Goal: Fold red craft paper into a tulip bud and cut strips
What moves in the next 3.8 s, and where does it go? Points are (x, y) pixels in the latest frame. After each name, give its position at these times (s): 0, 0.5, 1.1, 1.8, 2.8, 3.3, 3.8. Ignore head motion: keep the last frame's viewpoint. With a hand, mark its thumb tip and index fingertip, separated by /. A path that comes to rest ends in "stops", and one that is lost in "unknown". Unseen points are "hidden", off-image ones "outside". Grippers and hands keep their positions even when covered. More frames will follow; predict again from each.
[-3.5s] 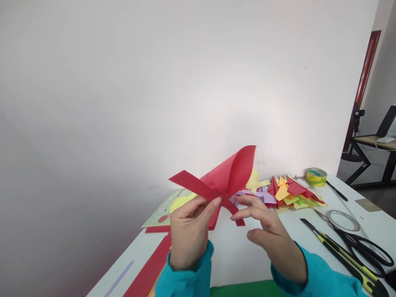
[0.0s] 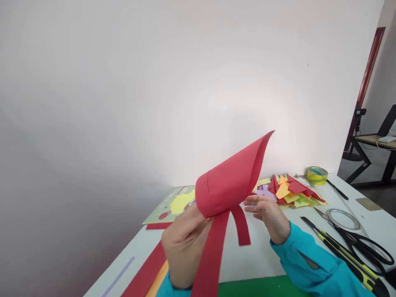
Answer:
red paper tulip bud with strips: (230, 183) (254, 191) (236, 179) (239, 183) (268, 203) (236, 179) (256, 191)
left hand: (224, 211)/(219, 196) (241, 213)/(251, 199) (228, 206)/(225, 192) (230, 210)/(227, 195) (245, 226)/(263, 226) (230, 206)/(228, 193) (243, 216)/(247, 199)
right hand: (254, 208)/(246, 201) (241, 221)/(232, 209) (259, 203)/(250, 206) (255, 191)/(244, 203) unknown

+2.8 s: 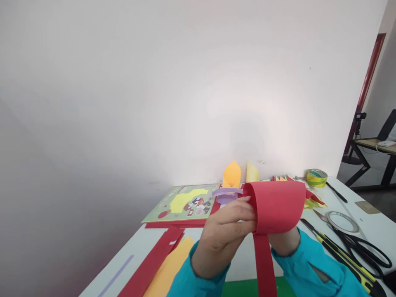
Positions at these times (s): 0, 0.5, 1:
red paper tulip bud with strips: (275, 207) (244, 183) (264, 195)
left hand: (253, 229)/(272, 230) (238, 209)/(237, 197) (251, 220)/(256, 203)

